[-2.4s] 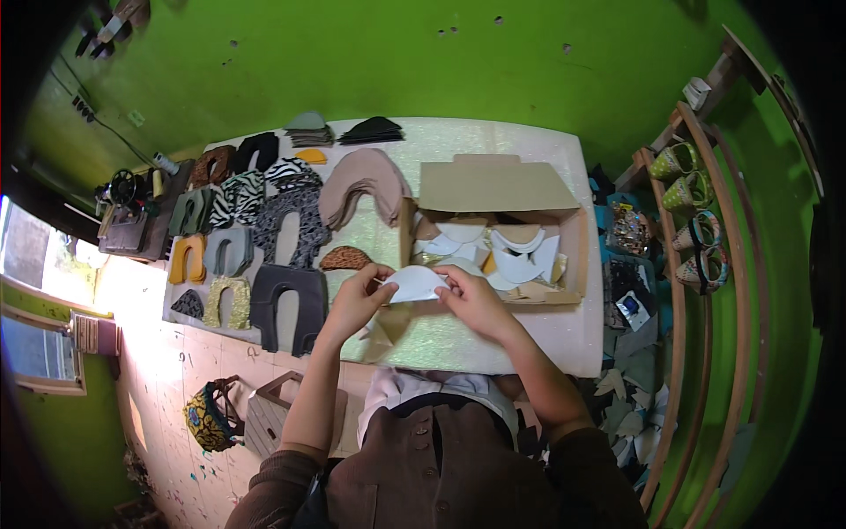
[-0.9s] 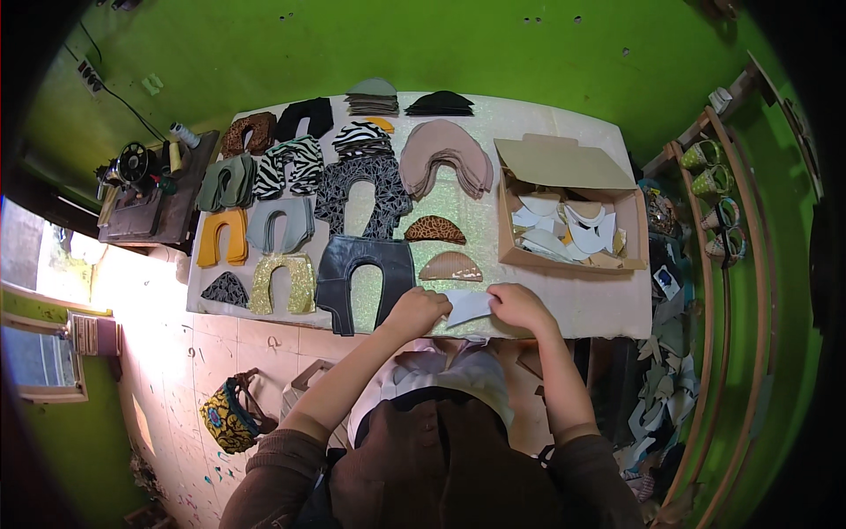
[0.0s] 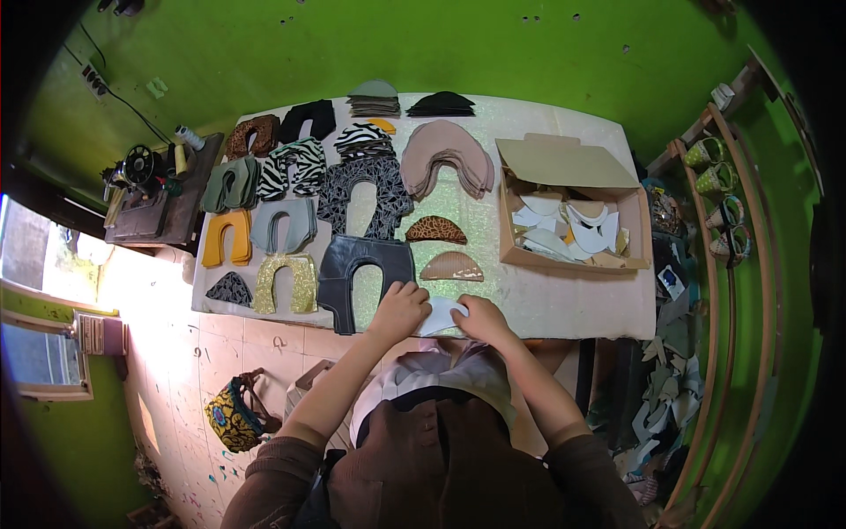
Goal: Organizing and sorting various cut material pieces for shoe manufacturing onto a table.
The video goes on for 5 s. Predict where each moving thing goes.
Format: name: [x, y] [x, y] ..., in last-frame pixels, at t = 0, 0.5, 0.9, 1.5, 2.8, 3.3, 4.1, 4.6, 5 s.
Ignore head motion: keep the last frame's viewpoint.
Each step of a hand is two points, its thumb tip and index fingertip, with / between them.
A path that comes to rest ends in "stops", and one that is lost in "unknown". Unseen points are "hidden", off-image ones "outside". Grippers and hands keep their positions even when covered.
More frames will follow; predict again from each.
white half-moon piece: hidden hidden hidden hidden hidden [565, 229] [542, 215] [455, 287] [447, 299]
left hand: [423, 313]/[423, 311] [424, 319]/[425, 315] [428, 316]/[425, 312] [426, 318]/[422, 310] [510, 282]/[521, 257] [564, 244]/[565, 233] [534, 225]/[524, 216] [442, 288]/[439, 278] [430, 303]/[430, 295]
right hand: [453, 313]/[458, 306] [454, 312]/[461, 303] [463, 296]/[469, 291] [459, 293]/[451, 292] [551, 249]/[544, 238] [572, 247]/[570, 228] [563, 211]/[561, 212] [474, 290]/[467, 286] [463, 303]/[456, 300]

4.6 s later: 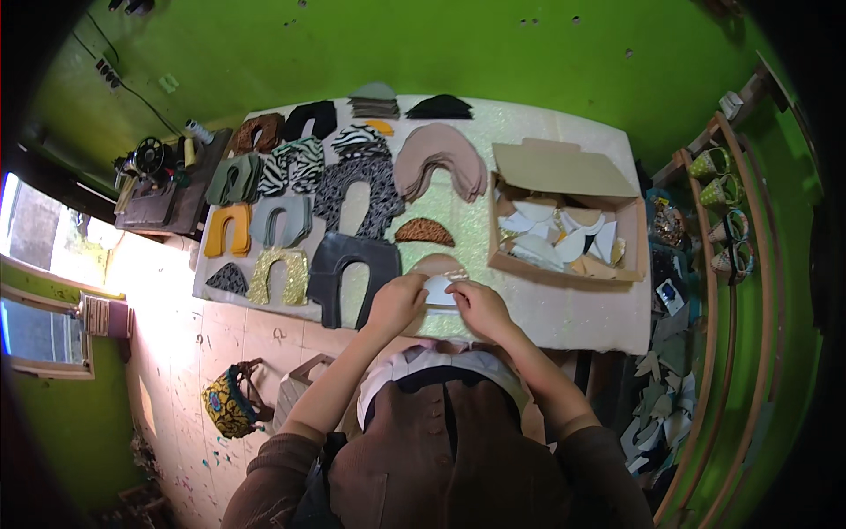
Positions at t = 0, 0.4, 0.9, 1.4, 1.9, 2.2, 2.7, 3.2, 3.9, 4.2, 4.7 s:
white half-moon piece: [440, 290] [433, 301] [429, 301] [421, 302] [412, 304] stops
white curved piece: hidden hidden hidden hidden hidden hidden hidden hidden [589, 210] [594, 213] [579, 227]
left hand: [426, 290]/[424, 280] [416, 304]/[417, 296] [419, 313]/[424, 293] [450, 303]/[455, 281] [562, 234]/[557, 226] [560, 232]/[549, 228] [555, 234]/[544, 228] [571, 228]/[566, 222] [562, 216]/[560, 221] [557, 215]/[551, 218] [562, 234]/[554, 231]
right hand: [458, 294]/[452, 289] [449, 306]/[442, 303] [439, 318]/[439, 294] [465, 298]/[465, 283] [581, 239]/[579, 230] [579, 243]/[569, 214] [577, 236]/[572, 217] [585, 229]/[576, 224] [603, 221]/[598, 208] [600, 216]/[595, 211] [579, 231]/[573, 223]

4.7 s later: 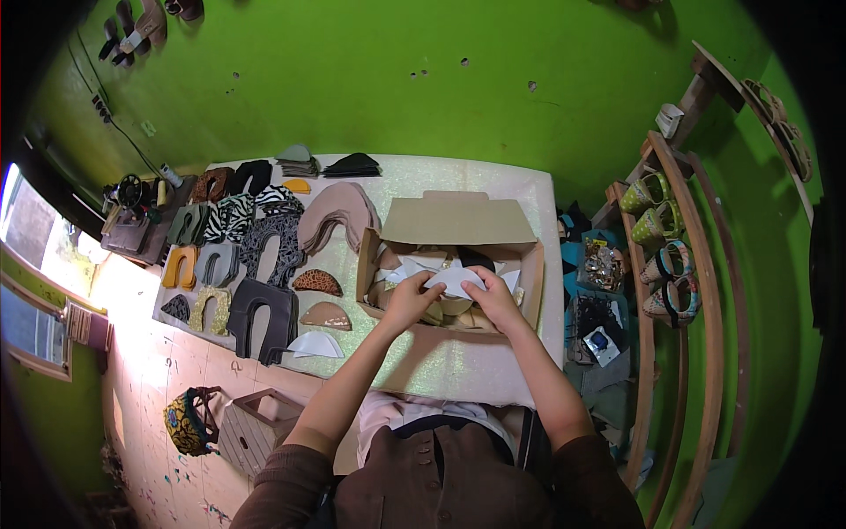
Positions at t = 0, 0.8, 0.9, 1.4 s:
white half-moon piece: [452, 282] [326, 341] stops
white curved piece: [465, 278] [328, 339] stops
left hand: [442, 286]/[439, 283] [310, 345]/[305, 347] stops
right hand: [462, 283]/[460, 274] [342, 344]/[339, 340] [340, 344]/[337, 341] [339, 350]/[337, 334]

